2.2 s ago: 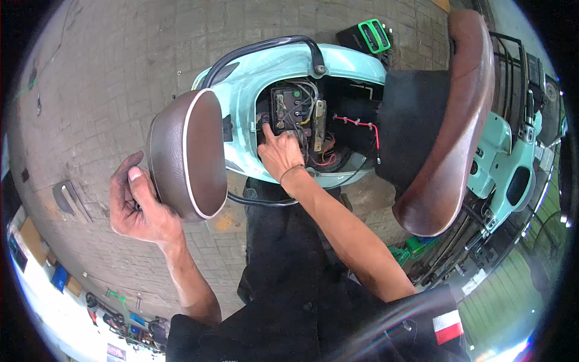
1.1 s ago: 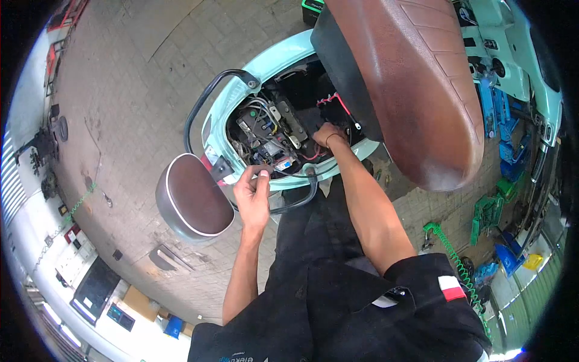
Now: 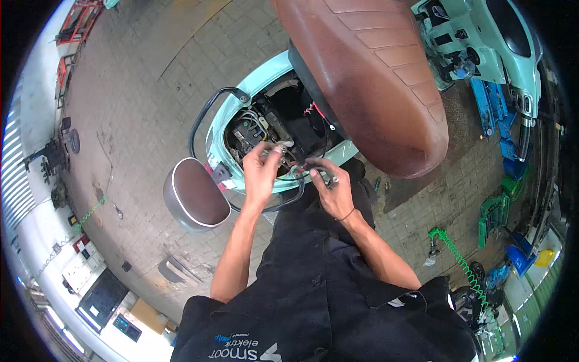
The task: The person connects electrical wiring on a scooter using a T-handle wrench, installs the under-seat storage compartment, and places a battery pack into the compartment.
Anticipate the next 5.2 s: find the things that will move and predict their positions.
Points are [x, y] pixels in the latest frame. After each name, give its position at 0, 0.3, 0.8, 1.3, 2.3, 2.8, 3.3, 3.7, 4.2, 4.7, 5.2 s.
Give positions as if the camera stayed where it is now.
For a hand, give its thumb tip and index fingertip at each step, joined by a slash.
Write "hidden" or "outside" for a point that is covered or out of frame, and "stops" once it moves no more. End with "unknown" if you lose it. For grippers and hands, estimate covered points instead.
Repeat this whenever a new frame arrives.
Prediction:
small grey circuit breaker: hidden hidden hidden hidden hidden hidden hidden hidden hidden [320, 141] [312, 128]
dull red power cable: [294, 163] [314, 166] [309, 161] [310, 158] [303, 165] [302, 158] [303, 153] [302, 161] [303, 162] [300, 152] [302, 151]
black cable with ring terminal: [318, 169] [324, 154] [305, 119] [288, 105] [305, 114] [313, 115] [314, 118] [311, 117] [314, 120] [304, 116] [297, 114]
left hand: [283, 152]/[285, 151] [295, 149]/[301, 162] [302, 127]/[302, 139] [290, 119]/[295, 127] [300, 123]/[303, 126] [304, 121]/[303, 125] [304, 122]/[303, 126] [304, 123]/[302, 127] [307, 126]/[302, 130] [297, 124]/[292, 131] [299, 124]/[296, 130]
right hand: [313, 171]/[310, 163] [332, 151]/[334, 155] [317, 138]/[316, 138] [329, 132]/[331, 132] [313, 141]/[314, 149] [312, 142]/[308, 135] [313, 119]/[314, 120] [305, 138]/[303, 146] [309, 137]/[308, 144] [322, 141]/[324, 129] [312, 126]/[314, 121]

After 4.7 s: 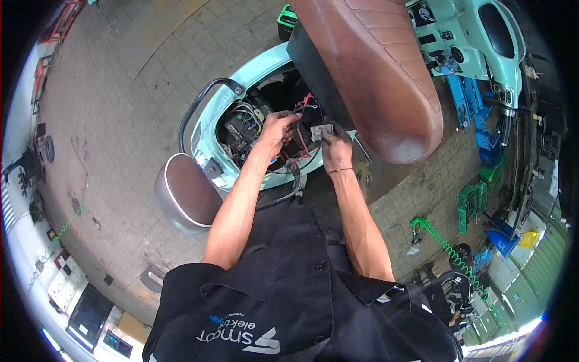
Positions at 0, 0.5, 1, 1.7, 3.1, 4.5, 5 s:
small grey circuit breaker: [321, 132] [312, 119] [313, 114] [307, 115] [308, 112] [312, 123] [313, 122]
dull red power cable: [302, 143] [303, 142] [305, 143] [300, 155] [304, 144] [312, 147] [315, 146]
black cable with ring terminal: [306, 107] [299, 105] [310, 105] [292, 133] [292, 118] [301, 108] [308, 106]
left hand: [299, 115]/[294, 121] [300, 115]/[297, 121] [305, 117]/[305, 120] [293, 136]/[290, 141] [298, 117]/[298, 127] [305, 117]/[304, 120] [308, 117]/[306, 121]
right hand: [323, 131]/[324, 120] [312, 117]/[314, 112] [311, 117]/[315, 112] [305, 116]/[312, 113] [307, 118]/[314, 112] [314, 123]/[319, 119] [317, 121]/[322, 118]

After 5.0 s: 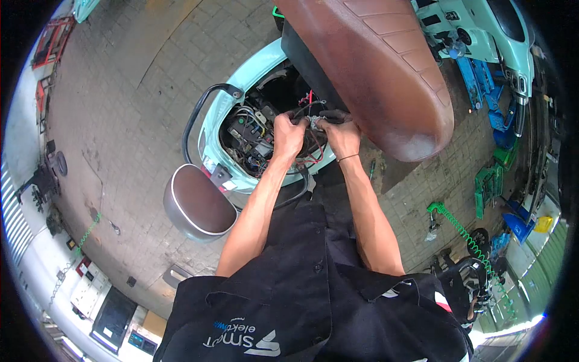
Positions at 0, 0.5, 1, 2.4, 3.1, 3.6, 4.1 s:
dull red power cable: [318, 148] [319, 146] [317, 145] [310, 148] [308, 148] stops
left hand: [309, 118]/[307, 122] [307, 118]/[304, 121] [307, 117]/[304, 118] [315, 115]/[314, 110] [311, 115]/[309, 114] [308, 114]/[306, 114] [300, 97]/[301, 106]

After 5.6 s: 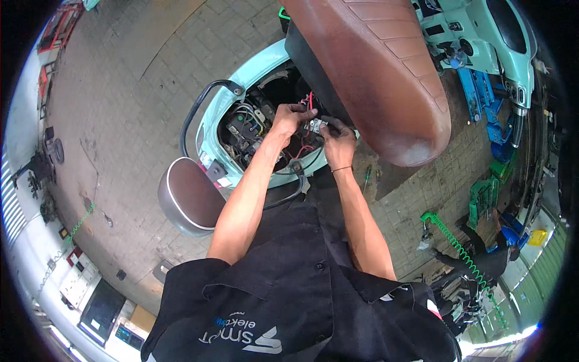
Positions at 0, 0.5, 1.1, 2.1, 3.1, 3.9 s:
small grey circuit breaker: [317, 127] [316, 126] [309, 124] [304, 123] [320, 122] [326, 122]
dull red power cable: [304, 148] [304, 148] [295, 145] [305, 160] [316, 153] [307, 161]
left hand: [315, 111]/[313, 115] [315, 117]/[310, 115] [292, 116]/[289, 127] [301, 137]/[296, 144] [311, 115]/[309, 124] [317, 114]/[315, 124]
right hand: [322, 126]/[323, 122] [322, 122]/[319, 118] [309, 123]/[316, 123] [307, 119]/[311, 119] [312, 119]/[315, 116] [321, 132]/[323, 129]

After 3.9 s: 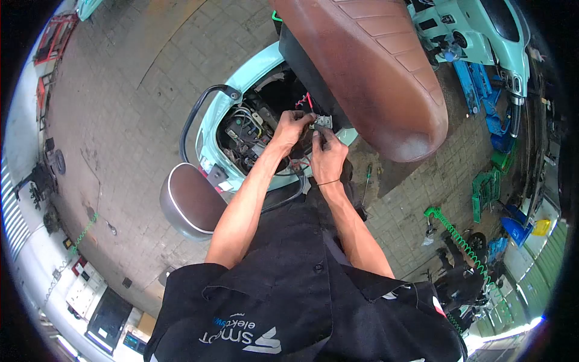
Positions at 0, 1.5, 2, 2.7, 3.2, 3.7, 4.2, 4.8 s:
dull red power cable: [306, 161] [312, 161] [312, 159] [313, 159] [311, 155] [314, 156] [312, 156] [317, 156]
left hand: [314, 114]/[312, 124] [316, 117]/[315, 128] [315, 116]/[313, 128] [316, 114]/[316, 124] [309, 114]/[312, 122] [311, 111]/[308, 116] [309, 106]/[307, 114] [310, 105]/[310, 110]

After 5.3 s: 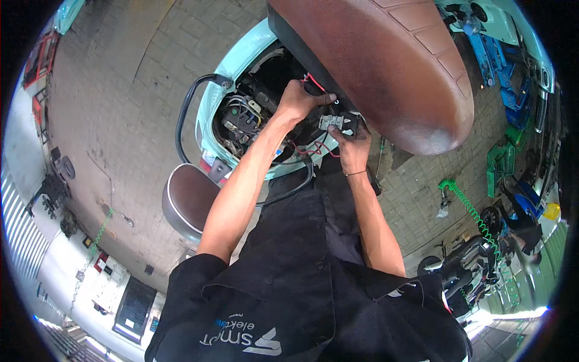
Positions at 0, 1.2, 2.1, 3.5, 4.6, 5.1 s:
small grey circuit breaker: [333, 122] [322, 116] [324, 112] stops
left hand: [335, 99]/[329, 93] [313, 100]/[310, 104] [312, 97]/[313, 102] [314, 101]/[316, 116] [316, 120]/[314, 124] [314, 117]/[319, 120]
right hand: [330, 127]/[341, 114] [322, 120]/[332, 104] [326, 119]/[337, 109] [322, 122]/[319, 130] [327, 130]/[321, 128] [320, 139]/[327, 137]

